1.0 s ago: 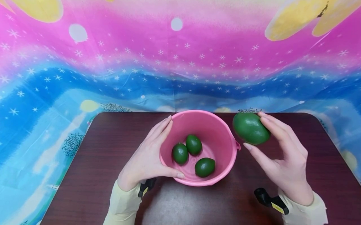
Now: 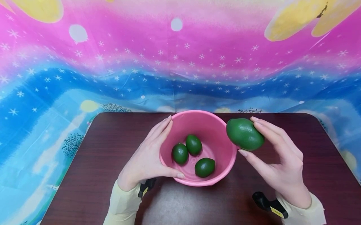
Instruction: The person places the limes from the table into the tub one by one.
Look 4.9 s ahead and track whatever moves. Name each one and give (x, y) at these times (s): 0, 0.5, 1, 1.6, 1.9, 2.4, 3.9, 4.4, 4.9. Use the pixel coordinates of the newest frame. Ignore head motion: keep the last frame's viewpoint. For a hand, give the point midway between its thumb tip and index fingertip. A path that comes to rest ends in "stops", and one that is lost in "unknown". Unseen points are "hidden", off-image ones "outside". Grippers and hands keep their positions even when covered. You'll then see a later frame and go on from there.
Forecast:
green lime: (245, 134) (244, 136) (241, 137) (237, 139) (233, 140) (228, 141) (218, 147) (212, 150) (210, 151)
right hand: (251, 138) (249, 140) (246, 141) (242, 143) (239, 144) (233, 145) (222, 151) (216, 154) (214, 155)

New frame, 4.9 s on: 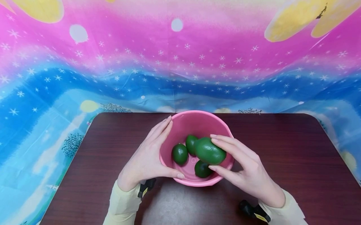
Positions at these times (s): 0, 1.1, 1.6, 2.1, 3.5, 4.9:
green lime: (210, 151) (207, 153) (206, 153) (206, 153) (196, 172) (196, 172)

